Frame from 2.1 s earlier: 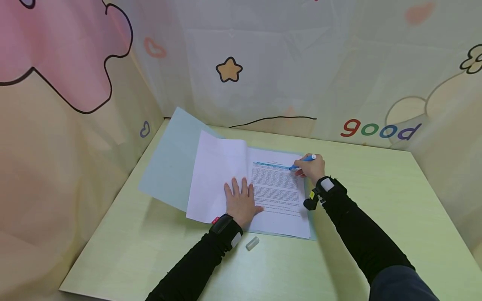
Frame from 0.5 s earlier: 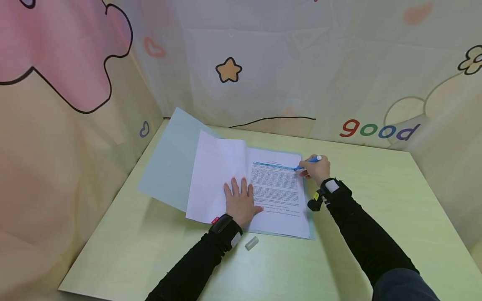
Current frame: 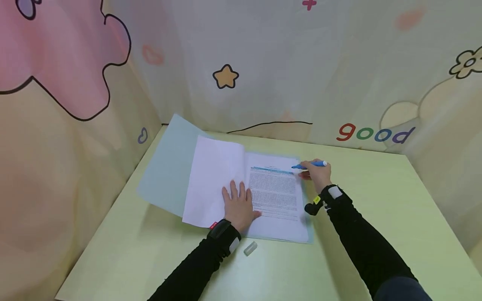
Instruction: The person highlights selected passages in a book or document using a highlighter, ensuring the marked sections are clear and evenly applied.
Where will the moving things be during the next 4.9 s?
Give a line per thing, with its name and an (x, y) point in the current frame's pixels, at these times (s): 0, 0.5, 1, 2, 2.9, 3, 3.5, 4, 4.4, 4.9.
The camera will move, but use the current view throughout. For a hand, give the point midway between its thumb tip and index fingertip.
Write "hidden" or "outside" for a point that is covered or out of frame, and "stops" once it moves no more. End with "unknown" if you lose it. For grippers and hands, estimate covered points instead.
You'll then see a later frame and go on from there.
blue highlighter: (310, 165) (315, 168) (318, 167) (321, 166) (292, 155) (286, 154) (271, 160) (269, 163) stops
printed document page: (275, 196) (275, 196) (271, 191) (264, 181) (225, 178) (223, 179) (218, 184) stops
left hand: (257, 198) (284, 212) unknown
right hand: (301, 164) (307, 162) (309, 162) (313, 161) (285, 151) (281, 150) (267, 157) (265, 160) stops

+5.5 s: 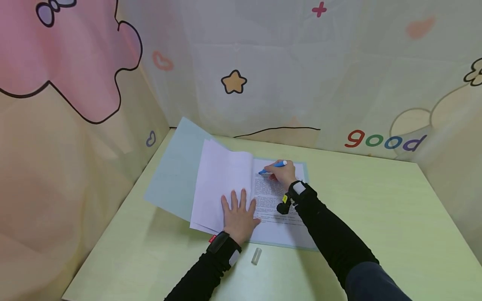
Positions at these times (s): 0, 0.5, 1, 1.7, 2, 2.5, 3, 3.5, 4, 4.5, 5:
blue highlighter: (273, 167) (274, 168) (275, 167) (277, 168) (279, 168) (280, 168) (282, 168) (283, 169) stops
right hand: (268, 167) (270, 167) (271, 168) (273, 168) (274, 168) (276, 169) (277, 169) stops

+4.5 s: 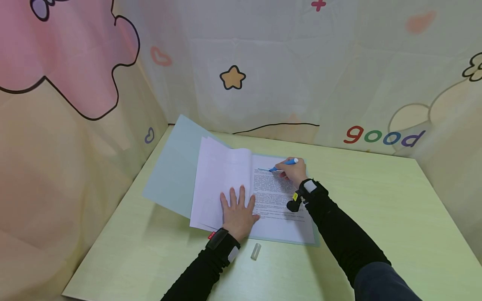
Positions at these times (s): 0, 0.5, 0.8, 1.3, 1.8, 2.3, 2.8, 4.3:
blue highlighter: (284, 165) (285, 165) (286, 165) (287, 165) (288, 166) (290, 166) (291, 166) (294, 166)
right hand: (279, 165) (280, 166) (281, 165) (282, 165) (283, 165) (284, 166) (285, 166) (289, 166)

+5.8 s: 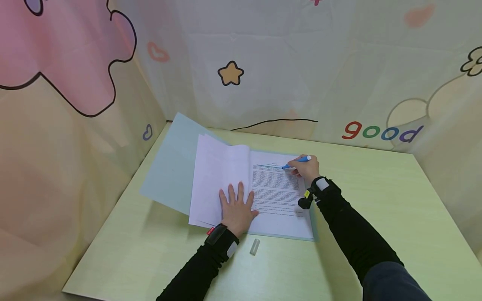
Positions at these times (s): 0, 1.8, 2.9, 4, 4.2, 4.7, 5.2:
blue highlighter: (297, 162) (302, 164) (305, 163) (308, 164) (309, 164) (311, 164) (305, 157)
right hand: (291, 163) (296, 163) (298, 163) (302, 163) (303, 163) (304, 163) (296, 153)

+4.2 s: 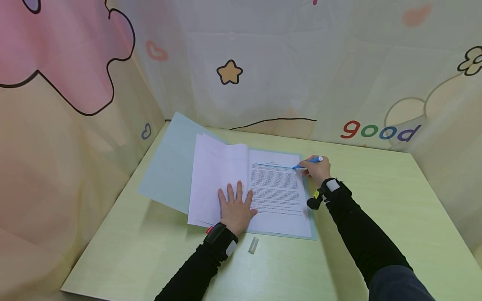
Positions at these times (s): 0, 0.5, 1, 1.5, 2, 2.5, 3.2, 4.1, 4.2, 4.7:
blue highlighter: (308, 163) (310, 163) (304, 156) (269, 161) stops
right hand: (302, 162) (303, 162) (294, 152) (265, 157) stops

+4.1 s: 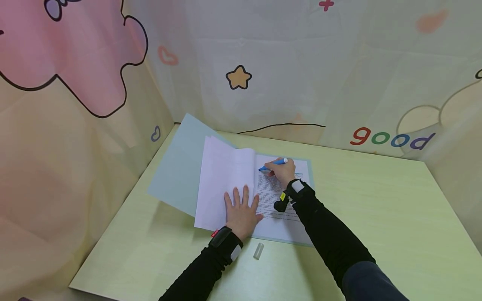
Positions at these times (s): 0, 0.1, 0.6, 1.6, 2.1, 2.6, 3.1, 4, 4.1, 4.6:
blue highlighter: (273, 165) (274, 165) (274, 165) (276, 165) (277, 166) (280, 166) (282, 166) (284, 166) stops
right hand: (270, 164) (271, 164) (270, 164) (272, 165) (273, 165) (275, 165) (277, 165) (279, 165) stops

